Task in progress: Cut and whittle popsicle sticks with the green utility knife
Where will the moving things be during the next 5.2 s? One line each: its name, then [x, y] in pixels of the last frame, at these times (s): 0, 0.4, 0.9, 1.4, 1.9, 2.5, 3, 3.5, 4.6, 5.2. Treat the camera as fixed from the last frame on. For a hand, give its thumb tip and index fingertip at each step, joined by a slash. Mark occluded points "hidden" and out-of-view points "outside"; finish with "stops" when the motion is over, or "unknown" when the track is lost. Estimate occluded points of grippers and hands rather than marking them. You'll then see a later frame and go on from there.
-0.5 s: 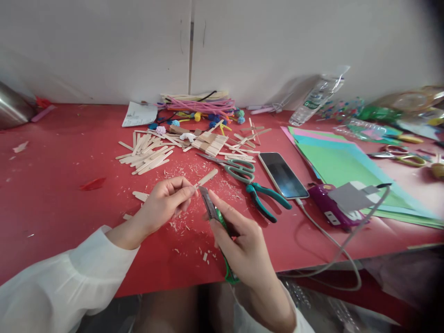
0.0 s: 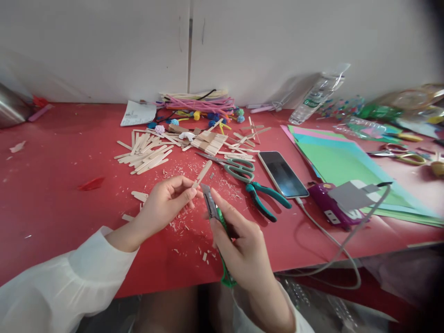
green utility knife: [219, 227] [218, 233] [217, 246] [213, 230] [207, 251] [215, 234] [222, 223] [238, 221] [215, 231] [217, 240]
notched wooden popsicle stick: [196, 182] [200, 186] [198, 182] [199, 185] [201, 185] [195, 178] [197, 180] [212, 204] [198, 183] [198, 185]
left hand: [199, 190]/[198, 194] [197, 191]/[199, 195] [196, 188]/[196, 194] [198, 192]/[199, 195] [194, 189]/[198, 192] [199, 186]/[197, 183] [198, 188]/[196, 189] [209, 207]/[207, 209] [200, 190]/[196, 199] [198, 194]/[195, 199]
right hand: [216, 223]/[208, 191] [213, 225]/[206, 192] [210, 217]/[205, 187] [210, 226]/[207, 190] [206, 218]/[209, 187] [211, 220]/[210, 189] [221, 209]/[230, 180] [234, 198]/[232, 196] [210, 215]/[203, 208] [208, 213]/[206, 219]

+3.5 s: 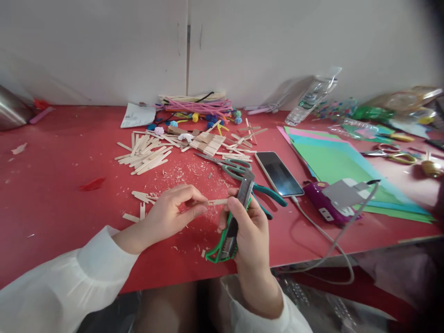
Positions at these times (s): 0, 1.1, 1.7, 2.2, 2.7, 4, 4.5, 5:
green utility knife: [234, 218] [212, 228] [215, 237] [230, 225] [219, 203] [218, 188] stops
notched wooden popsicle stick: [210, 203] [196, 183] [196, 185] [196, 184] [189, 177] [190, 170] stops
left hand: [207, 205]/[205, 207] [198, 189]/[195, 198] [196, 193]/[193, 198] [195, 190]/[192, 194] [185, 182]/[182, 188] [191, 175]/[187, 184] [193, 178]/[190, 187] [192, 178]/[190, 188]
right hand: [230, 196]/[229, 194] [208, 213]/[201, 207] [206, 211]/[204, 217] [216, 221]/[213, 216] [203, 202]/[209, 197] [207, 183]/[216, 190] [203, 188]/[213, 195] [203, 188]/[214, 194]

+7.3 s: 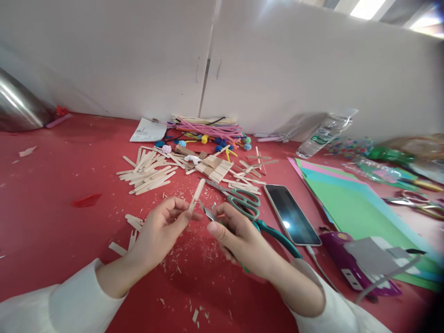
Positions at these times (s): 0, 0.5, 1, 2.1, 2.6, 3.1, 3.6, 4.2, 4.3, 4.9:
green utility knife: [223, 231] [218, 240] [215, 236] [215, 236] [218, 266] [217, 235] [215, 235] [220, 261] [219, 251] [218, 239]
notched wooden popsicle stick: [194, 201] [190, 206] [191, 209] [193, 209] [193, 211] [193, 210] [194, 211] [193, 209] stops
right hand: [207, 221]/[214, 225] [208, 229]/[214, 249] [211, 234]/[217, 250] [215, 236]/[214, 249] [202, 232]/[208, 253] [215, 235]/[218, 252] [215, 237]/[214, 251] [208, 233]/[211, 253] [209, 235]/[214, 255] [214, 236]/[216, 251]

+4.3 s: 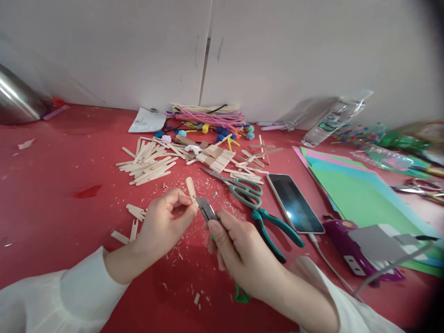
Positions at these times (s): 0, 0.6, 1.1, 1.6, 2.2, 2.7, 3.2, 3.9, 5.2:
green utility knife: [219, 239] [218, 227] [219, 223] [219, 219] [219, 221] [227, 218] [224, 222] [221, 224] [226, 240]
notched wooden popsicle stick: [194, 197] [194, 196] [195, 194] [193, 195] [193, 196] [208, 205] [190, 206] [193, 190] [194, 192]
left hand: [195, 204]/[191, 210] [195, 205]/[191, 210] [194, 206]/[189, 215] [192, 205]/[182, 214] [190, 206]/[181, 214] [208, 218]/[199, 226] [194, 202]/[189, 209] [185, 189]/[181, 194] [190, 193]/[189, 191]
right hand: [209, 223]/[214, 242] [214, 224]/[216, 238] [212, 220]/[213, 220] [211, 215]/[210, 198] [214, 213]/[210, 197] [206, 214]/[211, 224] [205, 220]/[208, 219] [210, 217]/[217, 231] [210, 216]/[219, 233]

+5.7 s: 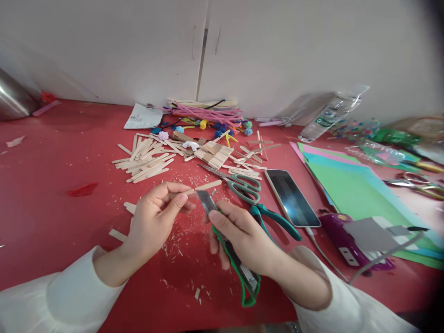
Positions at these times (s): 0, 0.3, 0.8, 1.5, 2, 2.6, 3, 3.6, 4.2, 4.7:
left hand: [188, 192]/[190, 193] [190, 189]/[189, 191] [188, 193]/[189, 193] [189, 193]/[191, 193] [190, 194]/[191, 193] [192, 193]/[193, 202] [191, 193]/[192, 205] stops

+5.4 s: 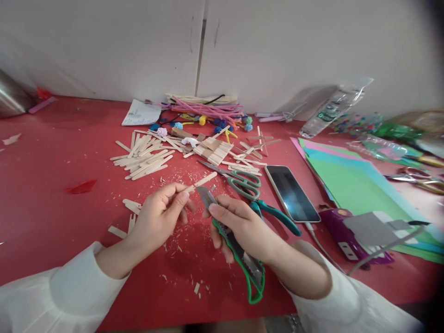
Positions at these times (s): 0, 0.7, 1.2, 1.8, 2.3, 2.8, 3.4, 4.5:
green utility knife: [230, 240] [238, 212] [231, 216] [222, 224] [229, 214] [231, 221] [229, 240] [233, 234]
notched wooden popsicle stick: [194, 186] [208, 197] [206, 200] [188, 195] [193, 204] [191, 186] [193, 191] [189, 186]
left hand: [190, 190]/[192, 205] [200, 209]/[204, 200] [205, 213]/[199, 223] [205, 209]/[197, 228] [187, 189]/[184, 196] [188, 192]/[184, 203] [188, 197]/[185, 206] [185, 189]/[183, 199]
right hand: [206, 208]/[207, 220] [219, 183]/[231, 201] [212, 195]/[218, 200] [201, 209]/[209, 216] [212, 214]/[220, 218] [214, 199]/[226, 214] [203, 211]/[214, 222] [210, 202]/[218, 216]

